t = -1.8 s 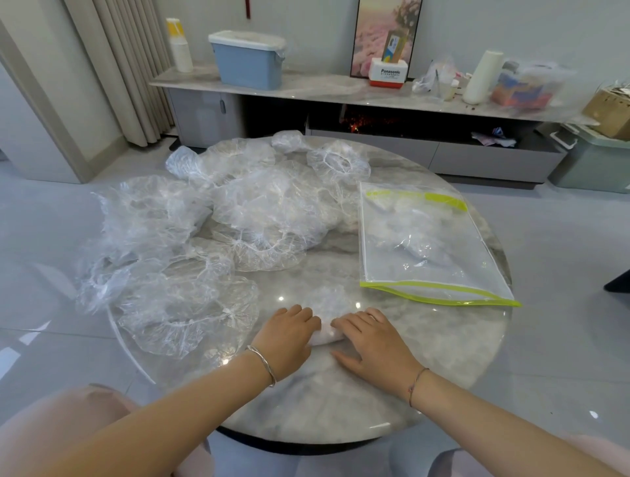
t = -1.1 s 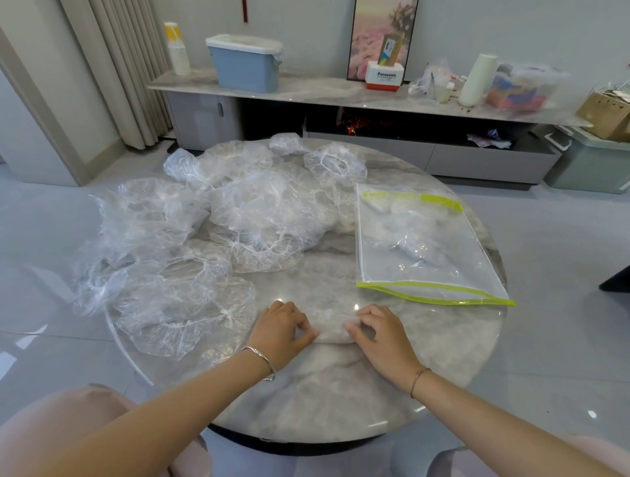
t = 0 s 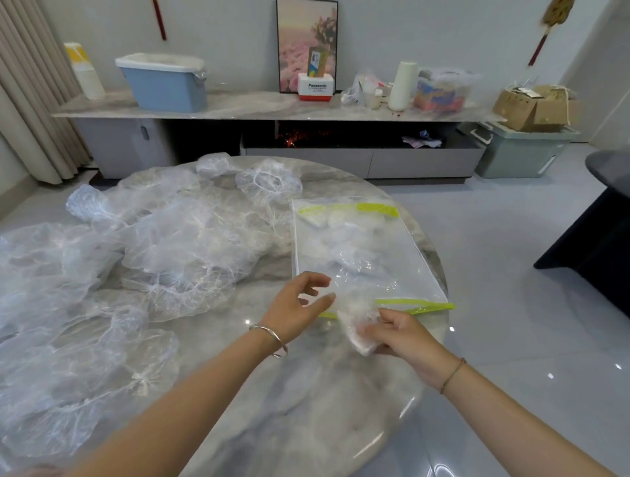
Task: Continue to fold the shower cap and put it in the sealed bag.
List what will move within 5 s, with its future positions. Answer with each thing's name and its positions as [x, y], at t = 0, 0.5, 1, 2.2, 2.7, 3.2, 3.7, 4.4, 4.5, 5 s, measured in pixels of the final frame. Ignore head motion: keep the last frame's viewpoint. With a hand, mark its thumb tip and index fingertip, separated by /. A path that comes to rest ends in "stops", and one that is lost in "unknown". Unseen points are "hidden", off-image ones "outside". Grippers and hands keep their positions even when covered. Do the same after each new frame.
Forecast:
clear plastic shower cap: [358, 320] [389, 290] [364, 288] hidden hidden hidden hidden hidden hidden hidden
clear plastic shower cap: [89, 379] [89, 379] [89, 379] [89, 379] [100, 388] [242, 366] [259, 360] [255, 359] [250, 362] [268, 370]
left hand: [332, 297]/[330, 283] [344, 279]/[347, 280] [349, 278]/[354, 278] [200, 346]/[180, 298] [142, 329]/[142, 330] [237, 437]/[242, 352] [229, 348]/[225, 354] [225, 388]/[251, 357] [227, 409]/[245, 377] [229, 387]/[270, 369]
right hand: [358, 331]/[354, 321] [408, 293]/[405, 296] [360, 309]/[351, 292] [296, 349]/[289, 321] [255, 355]/[248, 331] [287, 362]/[290, 362] [304, 355]/[307, 344] [271, 387]/[273, 354] [272, 400]/[260, 361] [281, 396]/[276, 381]

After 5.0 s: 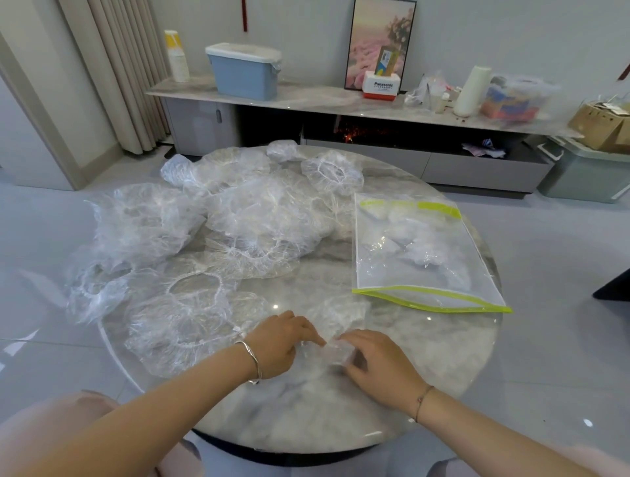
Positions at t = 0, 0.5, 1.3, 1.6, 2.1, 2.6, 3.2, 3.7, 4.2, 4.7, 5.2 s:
clear plastic shower cap: [333, 332] [335, 331] [339, 345] [344, 349] [349, 338] [374, 299] [458, 281] [416, 285] [416, 269] hidden hidden
left hand: [293, 343]/[328, 335] [321, 339]/[309, 341] [335, 385]/[326, 351] [340, 359]/[341, 338] [343, 327]/[330, 306] [358, 291]/[356, 300] [398, 290]/[404, 263] [408, 268]/[415, 261] [408, 270]/[415, 264] [415, 266]/[421, 263] [410, 267]/[418, 260]
right hand: [339, 359]/[333, 346] [344, 328]/[346, 309] [358, 358]/[348, 350] [346, 346]/[351, 353] [356, 342]/[359, 330] [372, 316]/[367, 302] [452, 294]/[466, 288] [427, 307]/[416, 289] [413, 300]/[399, 277] [382, 256]/[375, 235] [425, 266]/[433, 246]

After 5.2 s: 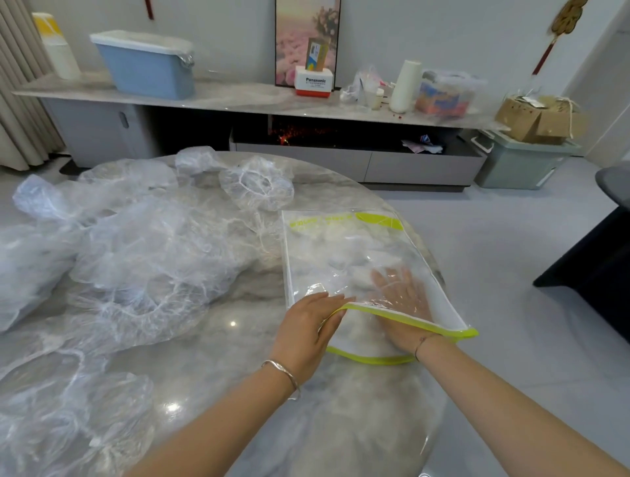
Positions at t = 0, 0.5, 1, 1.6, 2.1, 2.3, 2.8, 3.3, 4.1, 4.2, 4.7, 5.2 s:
clear plastic shower cap: [41, 379] [41, 379] [37, 394] [161, 377] [254, 428] [252, 429] [255, 400] [255, 385] [243, 422] [243, 410] [248, 404] [241, 405]
left hand: [341, 308]/[353, 294] [297, 364]/[287, 310] [105, 419]/[70, 369] [155, 414]/[192, 369] outside/[230, 416] outside/[235, 416] [198, 427]/[191, 415] [213, 437]/[234, 416] [210, 453]/[244, 416] [194, 441]/[224, 434] [214, 420]/[210, 395] outside/[239, 390]
right hand: [364, 297]/[373, 267] [313, 424]/[300, 376] [219, 438]/[211, 372] [226, 424]/[231, 338] [300, 436]/[290, 416] [300, 454]/[274, 442] [300, 410]/[303, 393] [279, 419]/[273, 395] outside [247, 442]/[241, 460] [269, 401]/[281, 393] outside/[232, 407]

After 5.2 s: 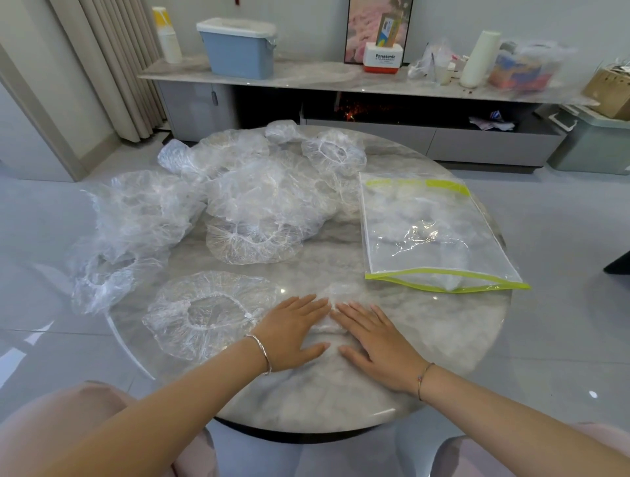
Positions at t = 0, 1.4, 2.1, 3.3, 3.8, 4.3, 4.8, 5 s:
clear plastic shower cap: [333, 310] [350, 309] [455, 274] [432, 248] hidden hidden hidden hidden
clear plastic shower cap: [212, 314] [212, 314] [212, 314] [212, 314] [212, 314] [218, 311] [284, 321] [294, 326]
left hand: [328, 342]/[334, 296] [344, 300]/[339, 298] [396, 285]/[397, 249] [404, 261]/[412, 251] [403, 279]/[389, 247] [258, 324]/[231, 287] [302, 393]/[311, 317] [298, 384]/[302, 347]
right hand: [340, 347]/[329, 306] [350, 318]/[358, 297] [454, 274]/[466, 273] [416, 261]/[405, 244] [418, 312]/[401, 284] [330, 324]/[318, 288] [337, 333]/[337, 335] [338, 335]/[349, 341]

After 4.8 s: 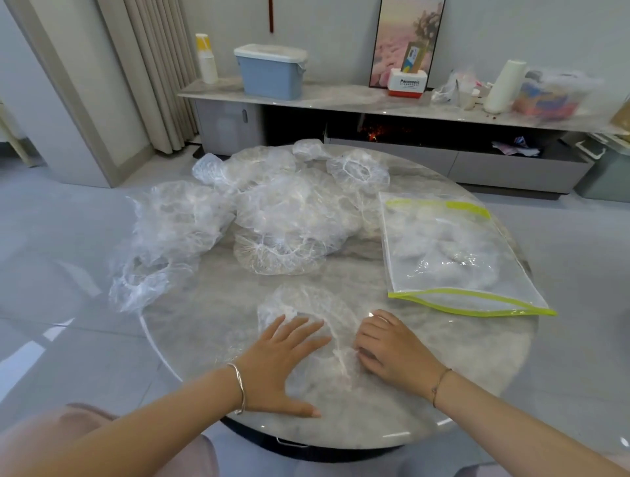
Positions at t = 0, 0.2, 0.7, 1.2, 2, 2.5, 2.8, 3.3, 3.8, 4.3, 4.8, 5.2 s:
clear plastic shower cap: [307, 332] [317, 339] [329, 323] [317, 317] [340, 340] [339, 331] [335, 321] [328, 325] [330, 340] [327, 341] [336, 332] [343, 318]
left hand: [323, 406]/[334, 331] [318, 398]/[322, 361] [304, 335]/[305, 329] [315, 368]/[316, 317] [331, 399]/[331, 326] [329, 368]/[323, 326] [318, 329]/[298, 339] [319, 341]/[335, 308] [330, 381]/[329, 335] [307, 361]/[331, 336] [328, 332]/[314, 321] [337, 317]/[324, 309]
right hand: [358, 349]/[358, 351] [359, 351]/[371, 358] [359, 325]/[364, 317] [325, 349]/[317, 321] [364, 346]/[357, 352] [350, 331]/[350, 339] [347, 315]/[362, 301] [335, 350]/[329, 312] [332, 374]/[328, 334] [343, 370]/[337, 356] [346, 331]/[358, 330] [357, 324]/[361, 319]

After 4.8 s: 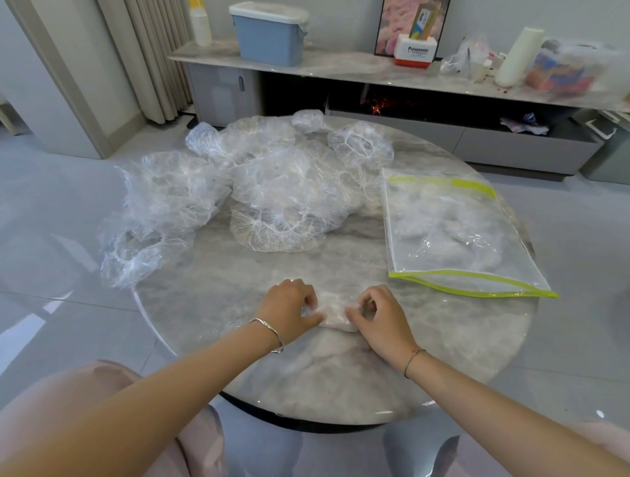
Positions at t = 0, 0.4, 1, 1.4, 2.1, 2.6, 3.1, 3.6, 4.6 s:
clear plastic shower cap: [335, 311] [343, 296] [437, 282] [479, 269] [457, 271] [461, 243] hidden hidden hidden
clear plastic shower cap: [278, 228] [278, 228] [278, 228] [278, 228] [278, 228] [278, 228] [280, 228] [300, 261] [317, 270]
left hand: [327, 310]/[313, 300] [336, 295]/[324, 287] [410, 254]/[406, 246] [429, 258]/[433, 251] [438, 252]/[441, 249] [430, 253]/[434, 247] [336, 243]/[306, 212] [332, 324]/[324, 307] [305, 316]/[308, 309]
right hand: [346, 309]/[358, 309] [356, 303]/[361, 298] [438, 289]/[441, 291] [495, 282]/[500, 276] [445, 289]/[441, 279] [443, 257]/[434, 239] [416, 318]/[398, 291] [350, 313]/[342, 279] [365, 306]/[360, 316]

